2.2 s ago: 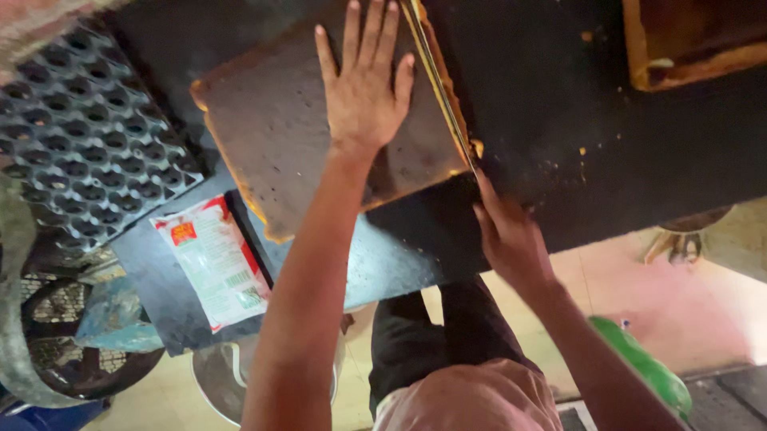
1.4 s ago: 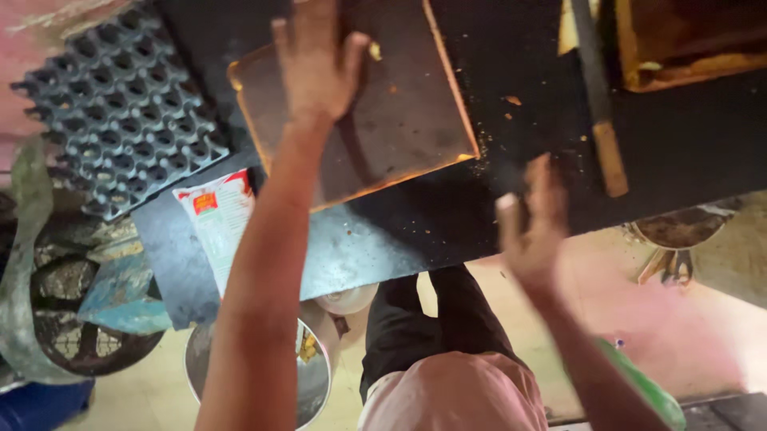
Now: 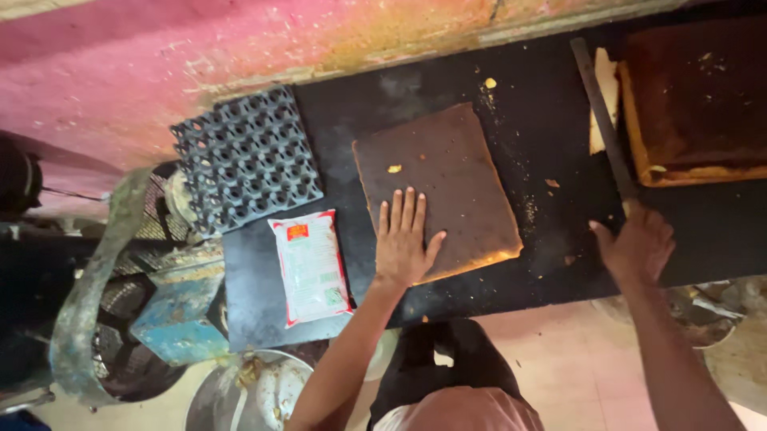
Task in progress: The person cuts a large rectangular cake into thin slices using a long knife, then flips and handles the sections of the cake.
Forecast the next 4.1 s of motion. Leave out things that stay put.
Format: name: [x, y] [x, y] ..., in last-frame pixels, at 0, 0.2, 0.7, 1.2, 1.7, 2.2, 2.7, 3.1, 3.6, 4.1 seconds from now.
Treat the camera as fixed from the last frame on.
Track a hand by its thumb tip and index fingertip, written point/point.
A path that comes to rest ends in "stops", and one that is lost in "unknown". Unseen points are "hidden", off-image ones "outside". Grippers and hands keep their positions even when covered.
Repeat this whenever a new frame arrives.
long knife with wooden handle: [612, 150] [609, 147] [596, 150] [596, 150] [596, 150] [614, 153] [564, 196] [549, 194] [550, 204] [576, 210]
right hand: [588, 218]/[619, 200] [606, 232]/[626, 208] [576, 230]/[595, 221] [579, 229]/[597, 221] [582, 228]/[600, 220] [607, 229]/[634, 208] [563, 290]/[579, 258] [548, 299]/[556, 268] [543, 297]/[550, 265] [547, 301]/[553, 266]

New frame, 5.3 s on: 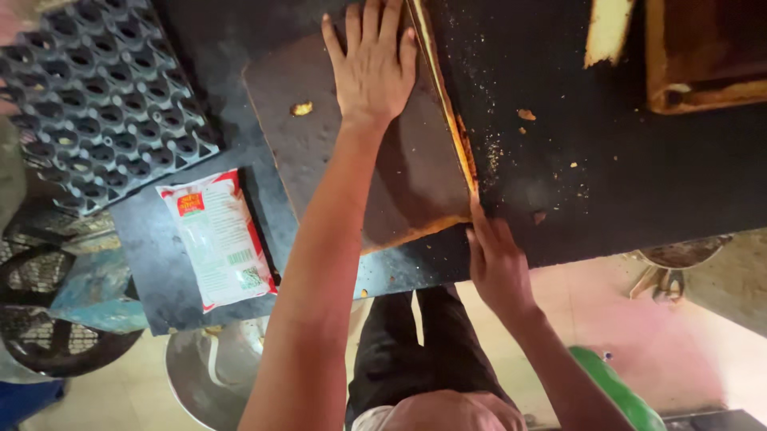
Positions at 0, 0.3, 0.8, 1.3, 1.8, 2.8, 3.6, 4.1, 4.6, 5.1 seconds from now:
rectangular brown-topped cake: [357, 129] [357, 129] [386, 139] [388, 150] [377, 144] stops
long knife with wooden handle: [453, 132] [465, 169] [646, 145] [646, 145] [646, 145] [538, 145] [533, 165] [514, 122] [523, 174] [627, 132]
tapered cake edge strip: [443, 96] [452, 78] [653, 37] stops
wide cake edge strip: hidden hidden hidden hidden hidden [481, 89] [481, 89] [481, 89] [507, 79] [702, 61]
left hand: [406, 32]/outside [408, 34]/outside [356, 47]/[332, 23] [311, 211]/[303, 206] [354, 216]/[297, 179] [439, 51]/[417, 6] [445, 53]/[422, 10] [444, 52]/[421, 9] [443, 54]/[421, 11] [358, 67]/[333, 36]
right hand: [476, 241]/[479, 206] [490, 294]/[495, 260] [512, 273]/[555, 235] [517, 119]/[528, 77] [534, 152]/[563, 113] [538, 242]/[538, 209] [546, 270]/[547, 234] [539, 236]/[539, 196] [545, 292]/[550, 252] [501, 266]/[550, 230]

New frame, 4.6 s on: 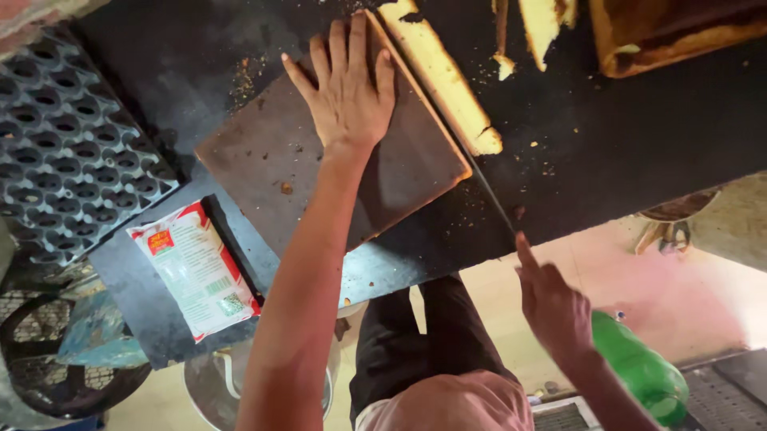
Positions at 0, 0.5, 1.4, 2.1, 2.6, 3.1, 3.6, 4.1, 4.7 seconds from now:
rectangular brown-topped cake: [336, 150] [343, 151] [345, 134] stops
long knife with wooden handle: [473, 168] [554, 120] [554, 120] [431, 160] [436, 151] [422, 159] [423, 141] [434, 173] [432, 148]
wide cake edge strip: [441, 78] [551, 71] stops
left hand: [384, 56]/[355, 16] [301, 82]/[273, 53] [319, 215]/[271, 180] [374, 61]/[350, 10] [370, 40]/outside [371, 39]/outside [372, 40]/outside [375, 36]/[357, 5] [373, 34]/outside
right hand: [521, 276]/[521, 237] [467, 259]/[511, 218] [502, 151]/[525, 114] [461, 263]/[471, 223] [451, 252]/[464, 218] [451, 269]/[452, 226] [456, 260]/[456, 216] [460, 287]/[464, 247] [462, 259]/[466, 220]

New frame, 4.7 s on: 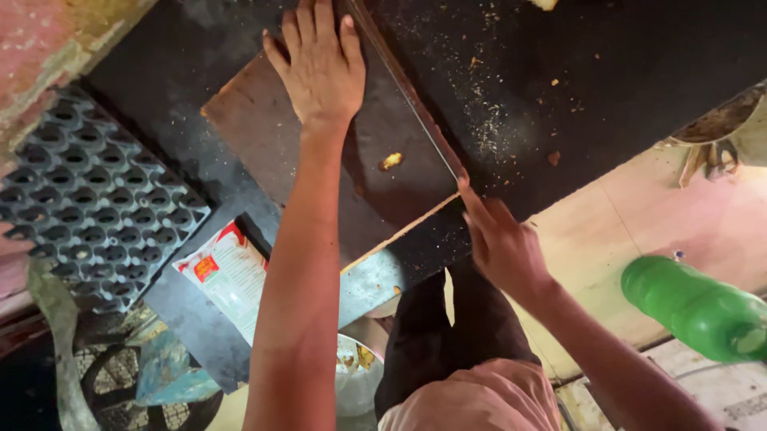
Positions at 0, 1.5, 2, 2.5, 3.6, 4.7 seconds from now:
rectangular brown-topped cake: [336, 134] [329, 143] [355, 131] stops
long knife with wooden handle: [425, 126] [512, 35] [512, 35] [512, 35] [493, 85] [474, 137]
left hand: [344, 23]/outside [325, 297]/[324, 274] [209, 210]/[244, 176] [266, 200]/[241, 167] [426, 62]/[397, 14] [424, 62]/[395, 14]
right hand: [477, 231]/[472, 190] [295, 66]/[279, 9] [430, 73]/[453, 87] [500, 83]/[472, 52] [525, 203]/[543, 154] [537, 243]/[529, 200]

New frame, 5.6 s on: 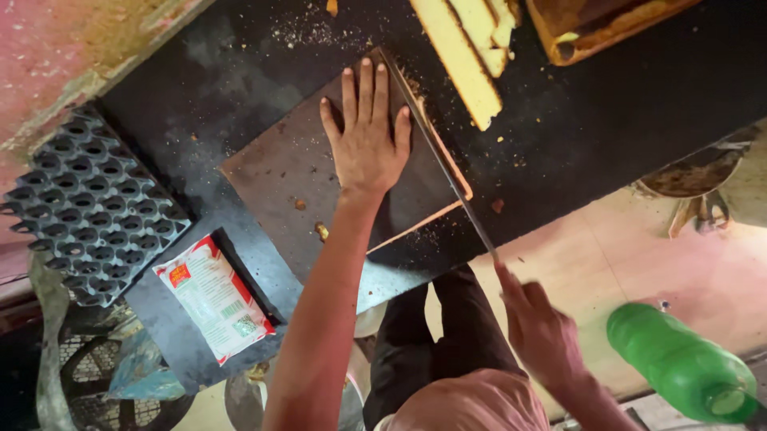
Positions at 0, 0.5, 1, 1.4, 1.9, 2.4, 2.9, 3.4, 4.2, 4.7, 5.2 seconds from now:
long knife with wooden handle: [453, 182] [427, 127] [459, 165] [456, 120] [434, 129] [440, 144] [431, 162] [384, 152] [327, 196] [274, 205] [301, 197]
short cake edge strip: [441, 146] [444, 134] [467, 144] [483, 146] [461, 140] stops
left hand: [401, 106]/[376, 62] [400, 104]/[376, 62] [402, 107]/[379, 64] [403, 153]/[380, 112] [421, 150]/[393, 108] [420, 150]/[393, 107] [416, 148]/[389, 107] [388, 179]/[354, 143] [308, 227]/[268, 201] [285, 256]/[268, 232] [286, 266]/[272, 233]
right hand: [501, 286]/[493, 246] [480, 240]/[477, 203] [494, 254]/[497, 220] [499, 215]/[496, 194] [470, 199]/[469, 172] [478, 225]/[478, 195] [472, 247]/[473, 215] [442, 257]/[440, 226] [380, 297]/[376, 267] [345, 315]/[338, 286] [367, 292]/[364, 259]

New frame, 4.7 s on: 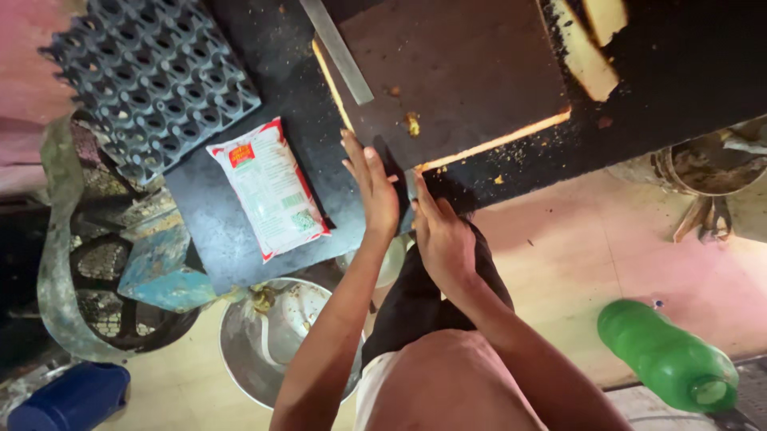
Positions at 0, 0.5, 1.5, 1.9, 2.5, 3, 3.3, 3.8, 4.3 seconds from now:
long knife with wooden handle: [366, 102] [393, 101] [714, 35] [575, 78] [536, 80] [531, 83] [521, 78] [481, 111] [542, 65]
thin brown cake crust sheet: hidden [404, 118] [569, 65] stops
left hand: [367, 154]/[346, 134] [370, 161]/[356, 132] [476, 115]/[476, 74] [494, 96]/[495, 55] [492, 40]/outside [496, 36]/outside [495, 34]/outside [476, 43]/outside [473, 52]/[498, 26]
right hand: [421, 219]/[424, 186] [451, 198]/[454, 165] [715, 166]/[739, 140] [605, 175]/[596, 158] [533, 167]/[547, 135] [532, 166]/[545, 132] [526, 159]/[538, 123] [508, 182]/[515, 144] [544, 170]/[558, 136]

